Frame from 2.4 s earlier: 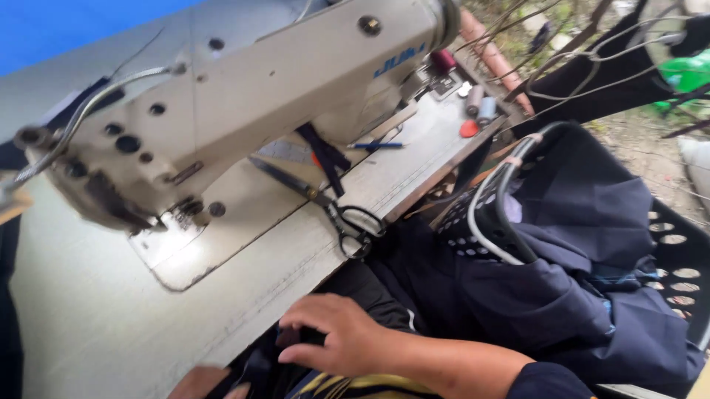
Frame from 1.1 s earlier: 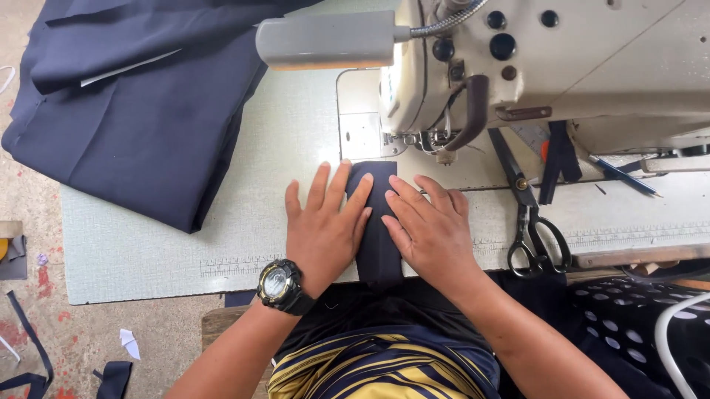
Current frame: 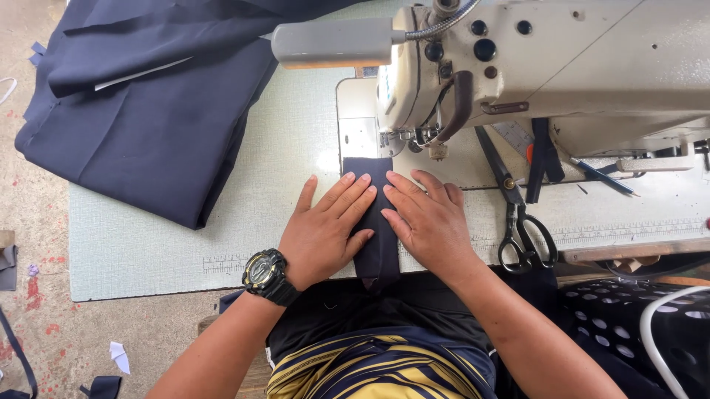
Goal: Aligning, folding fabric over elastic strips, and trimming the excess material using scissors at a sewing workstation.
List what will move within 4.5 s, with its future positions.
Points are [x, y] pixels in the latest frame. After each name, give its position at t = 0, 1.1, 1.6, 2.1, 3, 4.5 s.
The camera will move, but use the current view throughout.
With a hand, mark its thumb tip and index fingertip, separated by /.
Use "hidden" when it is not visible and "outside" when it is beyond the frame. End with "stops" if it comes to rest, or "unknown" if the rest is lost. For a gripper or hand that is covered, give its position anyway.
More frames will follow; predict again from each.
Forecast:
folded navy fabric strip with white elastic: [375, 225] [375, 221] [378, 221] [376, 220] [371, 220] [367, 198]
left hand: [372, 231]/[373, 189] [383, 231]/[373, 181] [385, 232]/[380, 181] [385, 232]/[379, 181] [381, 233]/[379, 177] [374, 212]/[370, 153]
right hand: [384, 209]/[388, 191] [387, 210]/[388, 176] [388, 211]/[389, 175] [388, 215]/[388, 184] [378, 220]/[385, 173] [394, 156]/[403, 132]

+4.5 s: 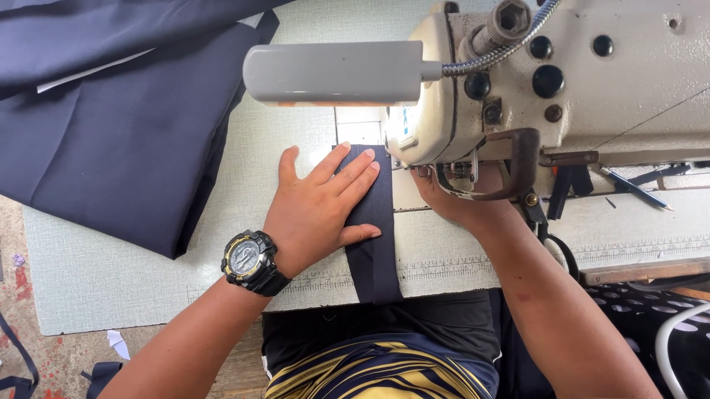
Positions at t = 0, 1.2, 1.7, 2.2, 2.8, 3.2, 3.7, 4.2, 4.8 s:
folded navy fabric strip with white elastic: [373, 218] [372, 217] [370, 219] [370, 221] [380, 296] [378, 302] [372, 303] [366, 287] [361, 302]
left hand: [380, 233]/[377, 166] [377, 230]/[375, 165] [377, 230]/[373, 163] [376, 231]/[373, 168] [372, 310]/[353, 259] [383, 339]/[370, 363] [373, 351]/[339, 378] [378, 349]/[380, 348] [377, 350]/[370, 363]
right hand: [403, 166]/[415, 137] [413, 158]/[422, 147] [415, 154]/[424, 154] [394, 330]/[392, 336] [384, 341]/[372, 361] [384, 348]/[363, 348] [379, 360]/[367, 351] [358, 375]/[359, 336] [379, 386]/outside

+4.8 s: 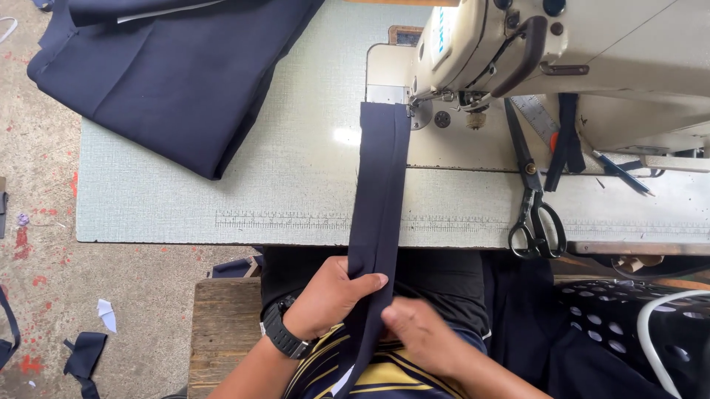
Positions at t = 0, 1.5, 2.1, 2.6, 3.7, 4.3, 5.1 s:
folded navy fabric strip with white elastic: [375, 233] [387, 214] [386, 215] [391, 219] [389, 227] [397, 229] [397, 222]
left hand: [385, 277]/[378, 287] [369, 180]/[359, 192] [387, 183]/[390, 154] [391, 193]/[398, 161] [372, 244]/[391, 225] [374, 240]/[395, 223] [395, 184]/[397, 147]
right hand: [384, 311]/[377, 330] [411, 253]/[394, 247] [410, 255]/[394, 247] [419, 258]/[402, 250] [410, 213]/[396, 203] [409, 207]/[404, 205] [415, 217]/[410, 214]

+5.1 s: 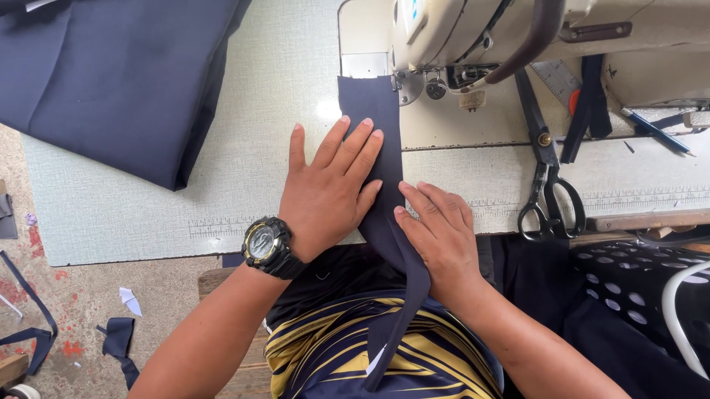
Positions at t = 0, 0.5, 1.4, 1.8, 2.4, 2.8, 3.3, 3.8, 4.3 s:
folded navy fabric strip with white elastic: [384, 225] [382, 224] [379, 225] [381, 226] [379, 222] [378, 224] [374, 196] [371, 215] [367, 210]
left hand: [380, 179]/[379, 135] [397, 176]/[396, 130] [374, 169]/[374, 126] [392, 179]/[390, 134] [395, 170]/[398, 119] [392, 179]/[380, 129] [389, 133]/[378, 83] [352, 294]/[353, 265] [372, 270]/[379, 283]
right hand: [403, 220]/[399, 214] [404, 222]/[398, 216] [401, 225]/[397, 218] [399, 225]/[397, 217] [397, 229]/[393, 211] [394, 225]/[393, 209] [386, 188]/[387, 175] [374, 315]/[367, 290] outside/[384, 314]

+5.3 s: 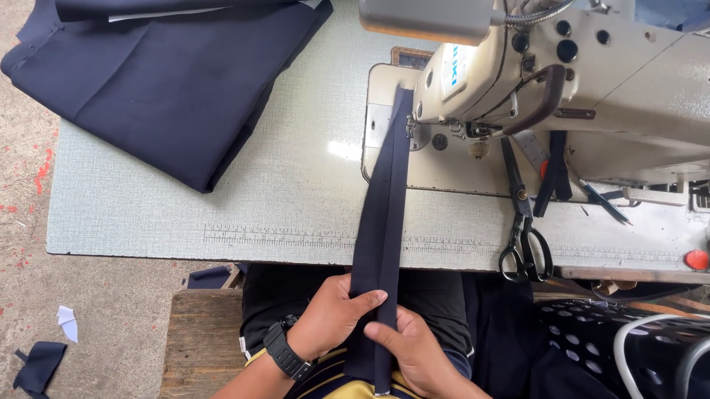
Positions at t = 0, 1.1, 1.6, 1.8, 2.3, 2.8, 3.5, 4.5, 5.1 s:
folded navy fabric strip with white elastic: [382, 235] [386, 236] [388, 215] [393, 213] [387, 219] [384, 220] [383, 223] [384, 189] [393, 201]
left hand: [383, 293]/[388, 295] [406, 307]/[394, 314] [392, 206]/[392, 171] [388, 208]/[386, 169] [390, 199]/[398, 148] [391, 196]/[391, 138] [401, 205]/[399, 150] [402, 170]/[395, 114] [407, 315]/[369, 329]
right hand: [366, 325]/[357, 305] [423, 232]/[405, 220] [413, 230]/[394, 225] [417, 235]/[396, 230] [425, 247]/[402, 234] [424, 250]/[402, 238] [414, 247]/[399, 238] [414, 216]/[399, 206] [417, 252]/[397, 236]

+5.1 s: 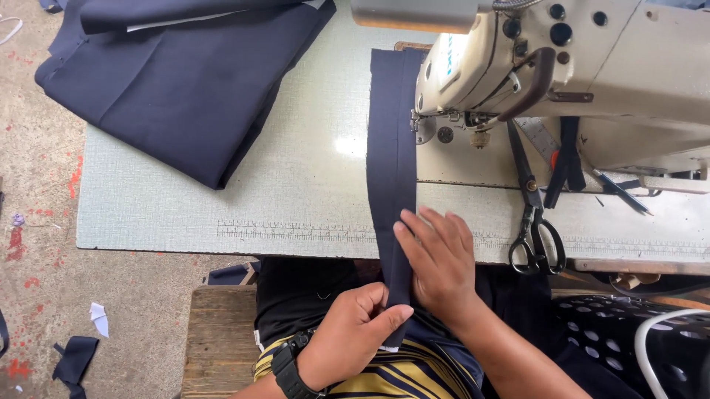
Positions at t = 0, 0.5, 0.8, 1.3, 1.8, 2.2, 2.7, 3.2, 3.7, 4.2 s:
left hand: [409, 307]/[371, 320] [389, 270]/[400, 270] [403, 268]/[408, 278] [402, 270]/[399, 273] [393, 285]/[393, 291] [394, 295]/[383, 313] [399, 308]/[392, 318] [405, 300]/[392, 318] [389, 197]/[392, 169] [371, 184]/[364, 194]
right hand: [416, 244]/[397, 229] [414, 266]/[410, 250] [415, 324]/[398, 313] [389, 308]/[409, 320] [388, 306]/[378, 313] [386, 316]/[366, 322] [412, 309]/[399, 335] [418, 235]/[404, 230] [414, 241]/[400, 232] [410, 244]/[398, 234]

